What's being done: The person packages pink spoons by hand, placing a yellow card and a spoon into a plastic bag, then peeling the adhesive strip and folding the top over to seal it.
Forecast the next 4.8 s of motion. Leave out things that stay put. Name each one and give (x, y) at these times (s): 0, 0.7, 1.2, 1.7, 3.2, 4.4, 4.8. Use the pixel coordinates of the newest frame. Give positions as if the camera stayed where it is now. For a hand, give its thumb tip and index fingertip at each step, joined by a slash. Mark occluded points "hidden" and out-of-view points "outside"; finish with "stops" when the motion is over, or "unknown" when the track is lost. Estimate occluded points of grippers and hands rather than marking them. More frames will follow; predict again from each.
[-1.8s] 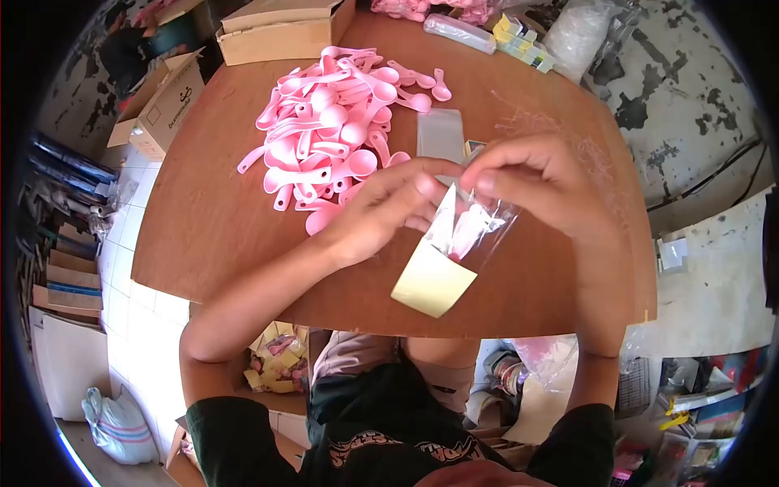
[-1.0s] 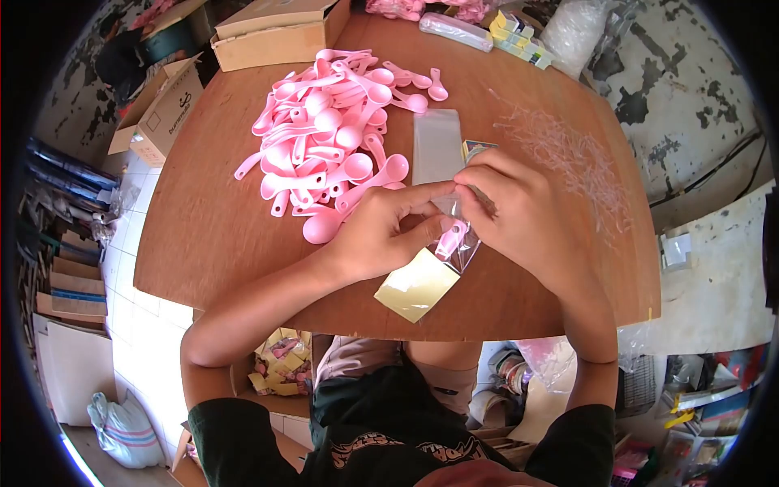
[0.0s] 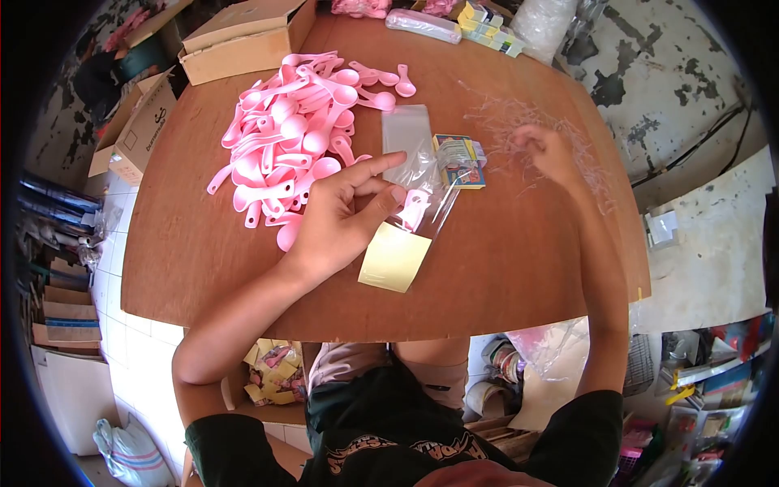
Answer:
clear bag packed with yellow card and pink spoon: (410, 225) (411, 217) (413, 223) (431, 143) (421, 242) (419, 244) (302, 410)
left hand: (397, 196)/(399, 161) (394, 194)/(397, 158) (401, 196)/(400, 156) (397, 197)/(372, 125) (401, 191)/(422, 183) (407, 239)/(419, 200) (300, 410)/(325, 394)
right hand: (526, 141)/(517, 135) (582, 138)/(578, 137) (438, 188)/(429, 177) (451, 122)/(451, 117) (457, 196)/(452, 192) (446, 236)/(447, 203) (450, 201)/(448, 188)

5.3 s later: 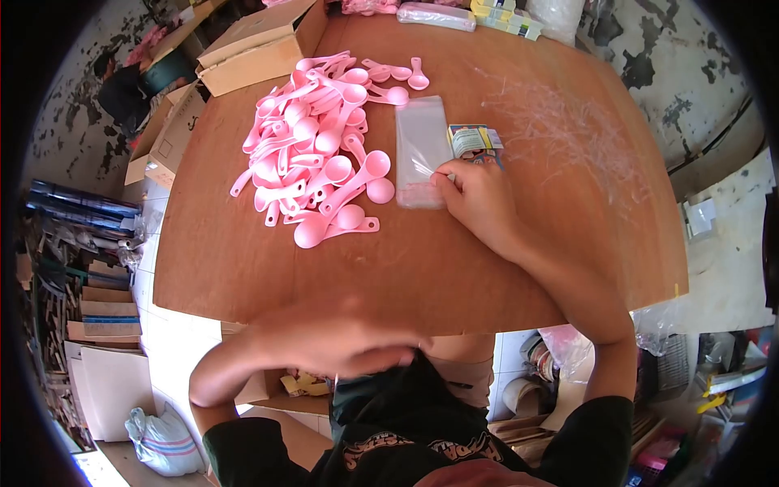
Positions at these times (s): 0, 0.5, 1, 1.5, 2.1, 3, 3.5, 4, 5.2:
clear plastic bag: (422, 152) (419, 155) (406, 204) (396, 202) (416, 221) (400, 228) (392, 246) (391, 236) (399, 255)
yellow card with printed front: hidden hidden (461, 148) (464, 149) (462, 149) (395, 230) (386, 254) (380, 246) (379, 276)
left hand: (407, 363)/(422, 348) (382, 197)/(403, 179) (398, 202)/(413, 179) (393, 182)/(398, 167) (410, 211)/(418, 207) (417, 211)/(424, 208) (422, 215)/(433, 190) (415, 206)/(427, 175) (420, 270)/(431, 245)
right hand: (439, 179)/(442, 180) (441, 173)/(444, 174) (426, 213)/(434, 213) (490, 173)/(483, 163) (507, 139)/(503, 136) (432, 207)/(428, 199) (432, 247)/(423, 223) (423, 219)/(414, 207) (461, 148)/(455, 136)

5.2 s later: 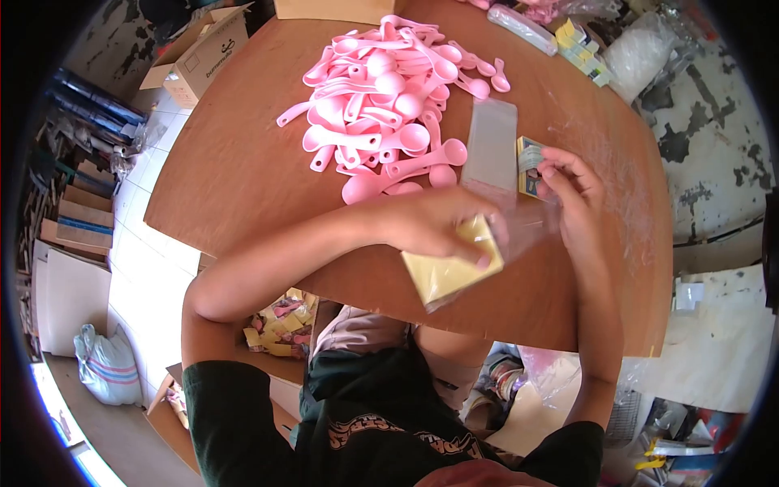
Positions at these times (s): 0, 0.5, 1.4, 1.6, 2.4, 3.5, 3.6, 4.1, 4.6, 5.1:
clear plastic bag: (477, 250) (472, 306) (489, 224) (495, 229) (489, 229) (593, 101) (592, 132) (491, 242) (480, 272) (482, 264)
yellow card with printed front: (450, 264) (430, 304) (469, 240) (472, 244) (469, 242) (576, 111) (576, 146) (472, 270) (458, 297) (458, 292)
pink plastic spoon: (432, 159) (416, 165) (566, 169) (561, 171) (529, 193) (584, 90) (579, 122) (476, 223) (476, 250) (473, 252)
left hand: (490, 269)/(499, 247) (459, 327)/(485, 312) (496, 240)/(501, 198) (493, 244)/(508, 182) (495, 238)/(510, 175) (500, 192)/(514, 151) (495, 187)/(501, 146) (493, 196)/(512, 180) (493, 239)/(518, 212) (486, 238)/(514, 203)
right hand: (546, 168)/(544, 154) (435, 173)/(432, 152) (592, 171)/(610, 147) (588, 173)/(606, 146) (564, 184)/(568, 162) (628, 111)/(630, 89) (642, 131)/(643, 106) (541, 182)/(530, 170) (525, 211)/(529, 212) (559, 200)/(560, 194)

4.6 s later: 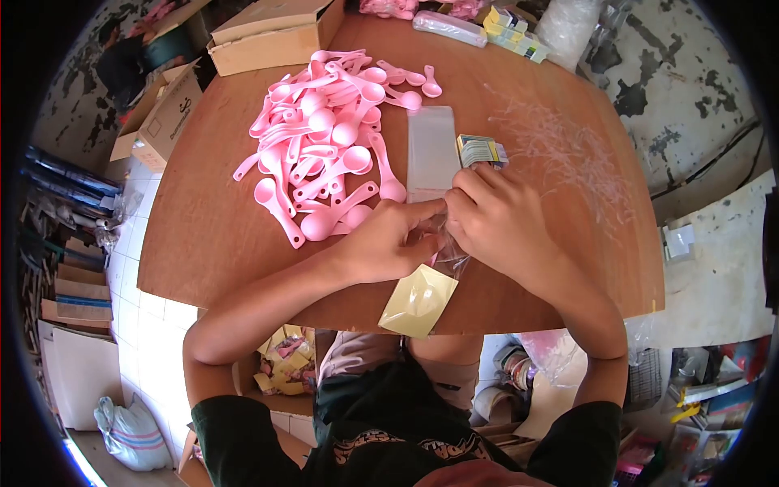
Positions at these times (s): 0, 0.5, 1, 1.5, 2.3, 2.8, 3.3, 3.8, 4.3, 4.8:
clear plastic bag: (432, 273) (434, 265) (435, 275) (431, 268) (429, 267) (434, 264) (434, 260) (436, 243) (487, 110) (441, 216)
yellow card with printed front: (417, 301) (418, 296) (422, 304) (419, 298) (419, 297) (420, 296) (421, 292) (424, 277) (466, 113) (426, 244)
pink plastic spoon: (430, 253) (428, 256) (435, 260) (432, 256) (428, 253) (432, 251) (430, 247) (427, 239) (491, 106) (419, 206)
thin clear adhesive backing strip: hidden hidden hidden hidden (448, 204) (487, 195) (509, 144) hidden hidden hidden
left hand: (438, 239)/(458, 208) (432, 241)/(453, 201) (440, 241)/(455, 208) (439, 243)/(457, 210) (439, 233)/(453, 193) (434, 237)/(455, 192) (430, 235)/(445, 194) (435, 217)/(442, 168) (417, 195)/(388, 125) (446, 233)/(453, 186)
right hand: (462, 206)/(465, 206) (490, 187)/(488, 181) (459, 216)/(467, 214) (454, 202)/(466, 197) (456, 205)/(464, 197) (506, 155)/(501, 157) (515, 132)/(510, 126) (518, 138)/(509, 128) (506, 109)/(505, 99) (456, 159)/(446, 160)

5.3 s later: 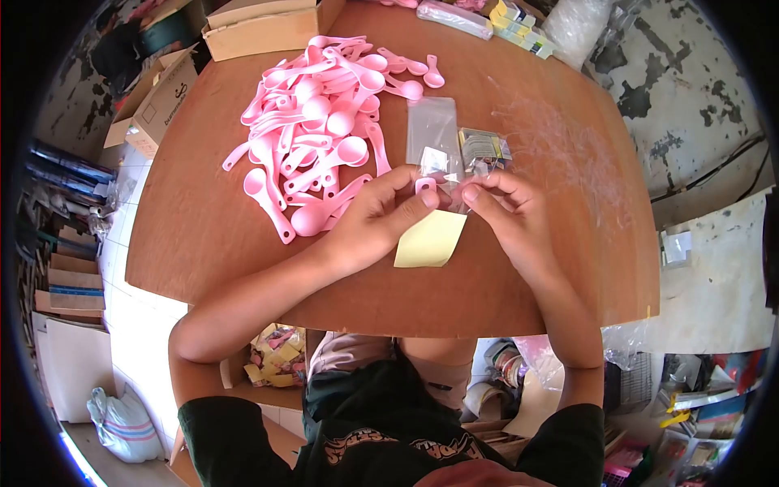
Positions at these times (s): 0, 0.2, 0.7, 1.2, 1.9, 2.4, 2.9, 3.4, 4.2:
clear plastic bag: (436, 213) (442, 201) (437, 226) (439, 236) (438, 229) (377, 402) hidden hidden hidden
yellow card with printed front: (430, 239) (432, 237) (434, 242) (437, 249) (436, 239) (377, 408) hidden hidden hidden
clear plastic bag: hidden hidden hidden hidden hidden (449, 154) (439, 155) (445, 171) (426, 205)
left hand: (439, 194)/(448, 184) (425, 181)/(439, 180) (422, 181)/(437, 174) (409, 194)/(433, 194) (427, 212)/(437, 178) (364, 397)/(410, 392) (354, 408)/(381, 382) (417, 189)/(458, 166) (421, 194)/(429, 176)
right hand: (467, 189)/(461, 186) (467, 194)/(459, 194) (476, 187)/(466, 176) (480, 203)/(468, 199) (465, 221)/(466, 190) (486, 183)/(478, 172) (450, 183)/(454, 183) (462, 201)/(465, 202) (500, 184)/(499, 167)

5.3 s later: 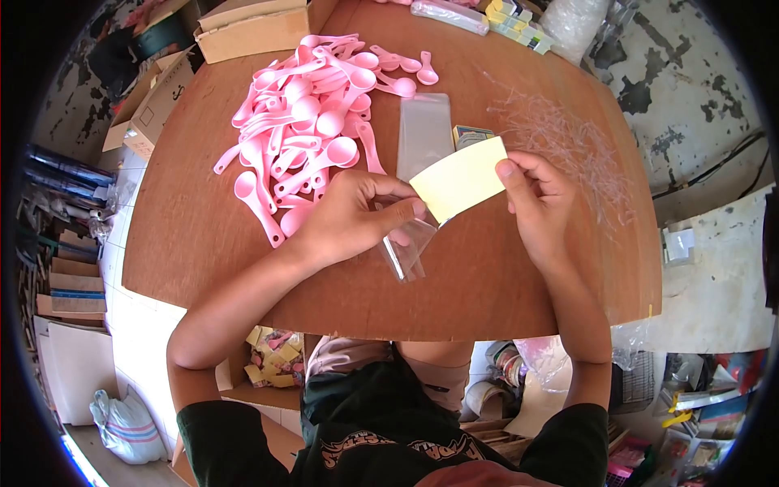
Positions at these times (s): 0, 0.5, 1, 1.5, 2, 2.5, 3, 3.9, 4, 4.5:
yellow card with printed front: (460, 179) (460, 179) (435, 208) (411, 234) (403, 257) (411, 236) (399, 242) (382, 273) stops
pink plastic spoon: (426, 69) (426, 69) (426, 69) (426, 69) (426, 69) (426, 69) (426, 69) (424, 56) (427, 58) (518, 71)
left hand: (417, 209)/(422, 208) (418, 211)/(424, 208) (427, 221)/(428, 220) (436, 212)/(441, 204) (468, 201)/(473, 179) (446, 483)/outside (422, 264)/(397, 163) (416, 247)/(425, 213) stops
right hand: (502, 166)/(498, 156) (502, 168)/(501, 161) (469, 190)/(469, 180) (453, 208)/(448, 199) (454, 233)/(445, 214) (454, 222)/(446, 214) (447, 232)/(439, 220) (427, 64)/(439, 65) (430, 70)/(438, 66) (523, 63)/(513, 50)

